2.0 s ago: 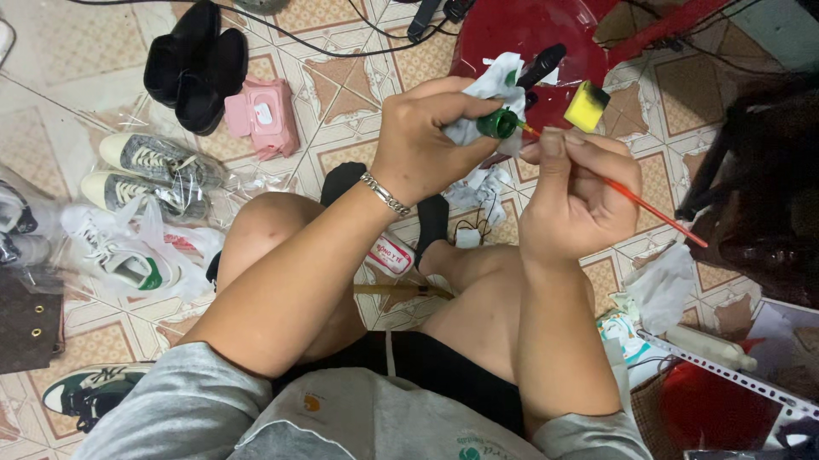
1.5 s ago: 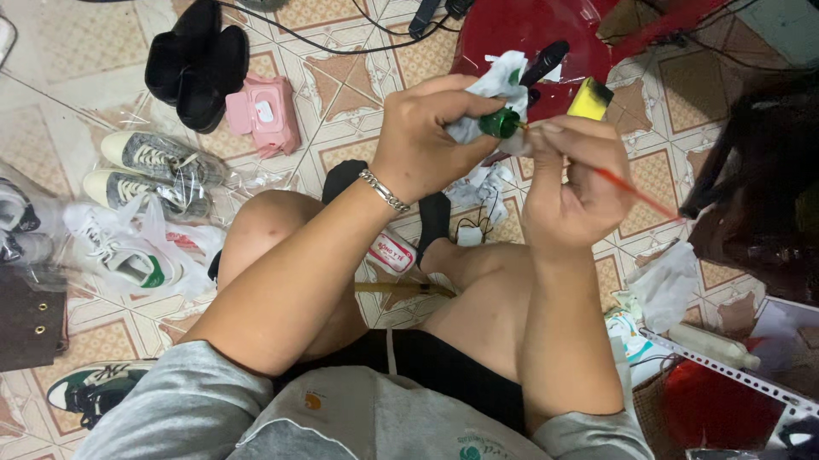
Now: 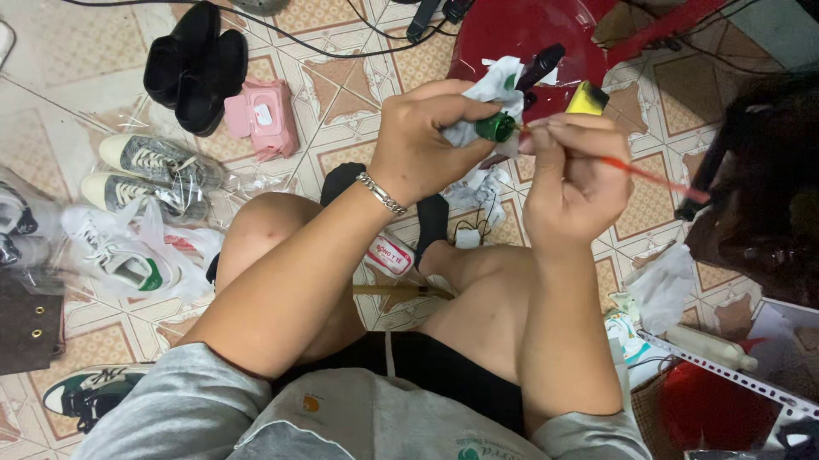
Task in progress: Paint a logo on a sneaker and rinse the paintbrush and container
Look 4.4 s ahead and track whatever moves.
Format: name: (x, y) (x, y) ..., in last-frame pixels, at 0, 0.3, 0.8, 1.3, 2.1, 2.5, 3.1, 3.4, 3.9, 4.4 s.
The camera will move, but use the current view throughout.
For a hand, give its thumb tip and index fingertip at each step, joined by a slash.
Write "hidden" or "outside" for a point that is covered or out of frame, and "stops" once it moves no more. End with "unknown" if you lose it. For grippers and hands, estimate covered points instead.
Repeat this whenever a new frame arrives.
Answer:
orange paintbrush: (614, 164) (605, 164) (613, 158) (609, 158) (598, 163) (618, 141) (631, 144) (640, 146) (629, 154) (638, 155)
left hand: (490, 133)/(496, 109) (492, 131)/(496, 110) (487, 132)/(497, 110) (480, 128)/(492, 104) (477, 130)/(493, 106) (481, 128)/(494, 103) (494, 122)/(493, 102) (500, 116)/(490, 103) (503, 128)/(491, 108) (503, 128)/(491, 102)
right hand: (547, 129)/(556, 134) (541, 129)/(547, 134) (551, 131)/(558, 134) (545, 137)/(551, 138) (531, 136)/(537, 136) (562, 122)/(577, 127) (585, 122)/(603, 128) (602, 123)/(618, 134) (575, 131)/(609, 127) (599, 138)/(638, 143)

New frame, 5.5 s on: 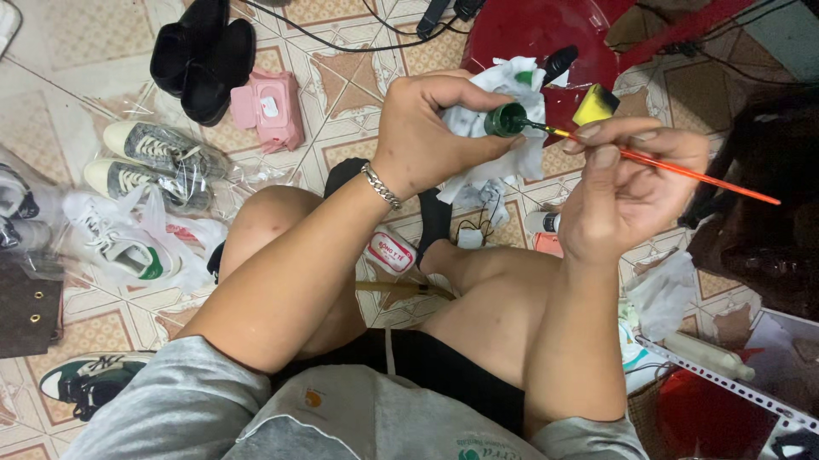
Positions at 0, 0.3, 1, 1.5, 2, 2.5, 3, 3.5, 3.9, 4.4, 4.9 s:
small green paint jar: (505, 120) (503, 118) (507, 126) (508, 132) (506, 141) (509, 151) (509, 162) (508, 173) (506, 160) (507, 154) (512, 165)
orange paintbrush: (650, 161) (658, 156) (659, 143) (650, 134) (631, 130) (622, 126) (629, 115) (616, 127) (642, 126) (639, 131) (619, 134)
green-stained white wipe: (505, 102) (504, 98) (506, 102) (511, 106) (514, 118) (525, 135) (528, 142) (519, 155) (542, 141) (541, 132) (527, 137)
left hand: (520, 135)/(508, 106) (517, 132)/(504, 103) (518, 141)/(512, 110) (523, 151)/(515, 118) (524, 166)/(517, 127) (522, 180)/(519, 136) (525, 191)/(523, 151) (514, 196)/(521, 162) (517, 182)/(529, 144) (530, 178)/(524, 144) (522, 185)/(528, 152)
right hand: (607, 146)/(645, 148) (625, 144)/(663, 148) (636, 129)/(668, 132) (636, 121)/(653, 129) (622, 117)/(633, 123) (606, 112)/(619, 120) (595, 110)/(591, 102) (539, 130)/(549, 108) (578, 121)/(596, 99) (577, 112)/(596, 97) (541, 117)/(560, 102)

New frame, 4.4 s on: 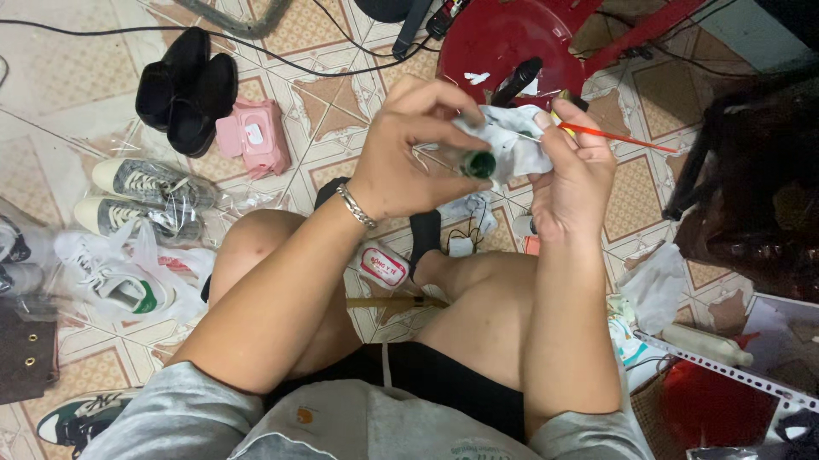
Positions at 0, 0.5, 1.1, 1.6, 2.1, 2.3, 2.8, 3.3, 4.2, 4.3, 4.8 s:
small green paint jar: (473, 164) (488, 174) (455, 116) (432, 59) (440, 8) (453, 23) (468, 80) (505, 158) (431, 172) (414, 184) (399, 194)
orange paintbrush: (599, 133) (580, 137) (632, 134) (622, 8) hidden hidden hidden hidden hidden hidden hidden
green-stained white wipe: (509, 141) (497, 146) (524, 127) (519, 50) (493, 74) (490, 75) (502, 62) stops
wooden toothpick: hidden hidden (455, 80) (437, 63) (437, 66) (448, 77) (475, 107) (478, 156) hidden hidden hidden
left hand: (497, 184)/(487, 153) (494, 191)/(494, 161) (474, 137)/(450, 115) (461, 106)/(439, 77) (459, 103)/(438, 76) (460, 114)/(448, 87) (479, 141)/(473, 107) (499, 190)/(496, 155) (420, 195)/(416, 174) (402, 204)/(402, 188) (392, 204)/(390, 197)
right hand: (540, 119)/(557, 104) (507, 127)/(524, 111) (568, 116)/(588, 99) (552, 22)/outside (503, 39)/(511, 29) (497, 38)/(513, 21) (479, 102)/(475, 86) (491, 142)/(502, 141) (486, 240)/(487, 238) (487, 232)/(490, 218) (500, 222)/(495, 229)

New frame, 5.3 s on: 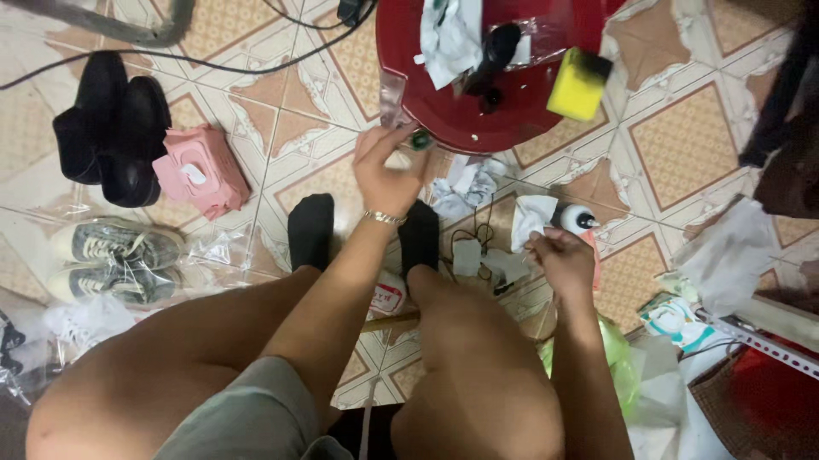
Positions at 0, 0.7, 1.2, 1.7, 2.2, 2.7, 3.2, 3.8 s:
small green paint jar: (417, 141) (466, 107) stops
crumpled white wipe: (531, 220) (587, 237) (482, 178) (419, 154) (417, 205) (366, 195) (367, 168) (416, 166)
wooden toothpick: hidden hidden hidden (479, 182) (451, 201) (501, 195) (562, 189) (499, 221)
left hand: (431, 144)/(417, 126) (464, 139)/(430, 95) (488, 180)/(475, 201) (373, 230)/(397, 165) (355, 267)/(401, 241) (376, 265)/(360, 238) (356, 217)/(331, 177) (396, 256)/(364, 176)
right hand: (530, 237)/(538, 233) (589, 270)/(592, 260) (504, 276)/(515, 240) (556, 176)/(565, 133) (495, 182)/(532, 158) (413, 230)/(438, 182) (550, 189)/(528, 221) (481, 217)/(478, 237)

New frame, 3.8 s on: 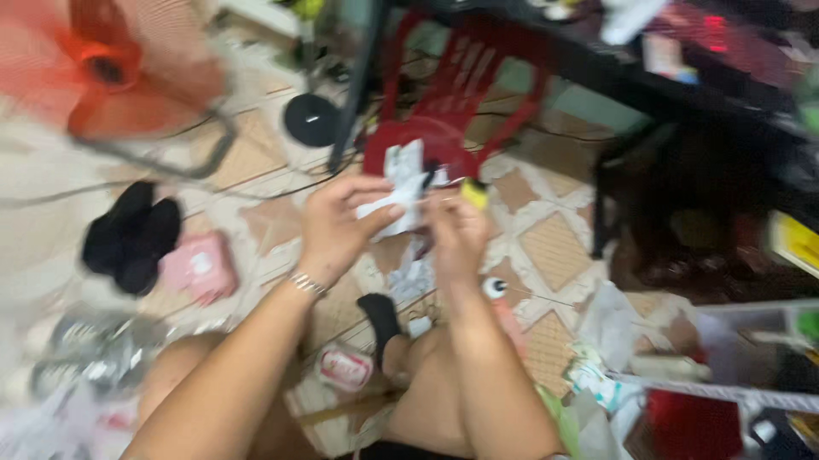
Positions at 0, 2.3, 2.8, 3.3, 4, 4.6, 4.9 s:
crumpled white wipe: (394, 211) hidden (348, 288) stops
wooden toothpick: (439, 198) hidden hidden (445, 214) (430, 199) (424, 198) (440, 200)
green and white NY sneaker: hidden outside outside outside (341, 253) stops
left hand: (401, 205)/(389, 177) outside outside unknown

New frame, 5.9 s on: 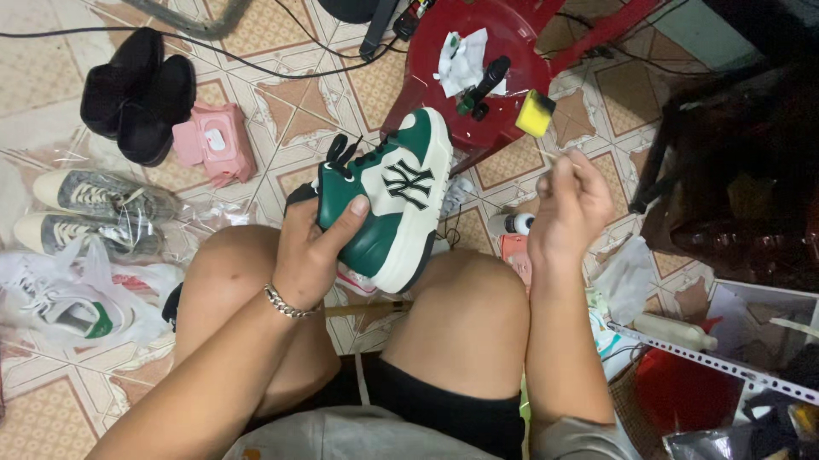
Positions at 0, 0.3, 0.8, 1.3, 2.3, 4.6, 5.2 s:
wooden toothpick: (549, 156) (482, 109) (473, 104) hidden hidden (388, 358) (388, 362)
green and white NY sneaker: (386, 198) (386, 170) (379, 160) (384, 163) (374, 274) hidden (328, 371)
left hand: (362, 197)/(351, 237) (374, 179)/(364, 219) (375, 198)/(357, 225) (382, 202)/(358, 229) (308, 238)/(275, 275) unknown
right hand: (562, 163)/(570, 152) (491, 114)/(500, 107) (480, 105)/(484, 99) (478, 104)/(483, 96) (569, 294)/(573, 291) (400, 353)/(414, 357) (399, 354)/(411, 359)

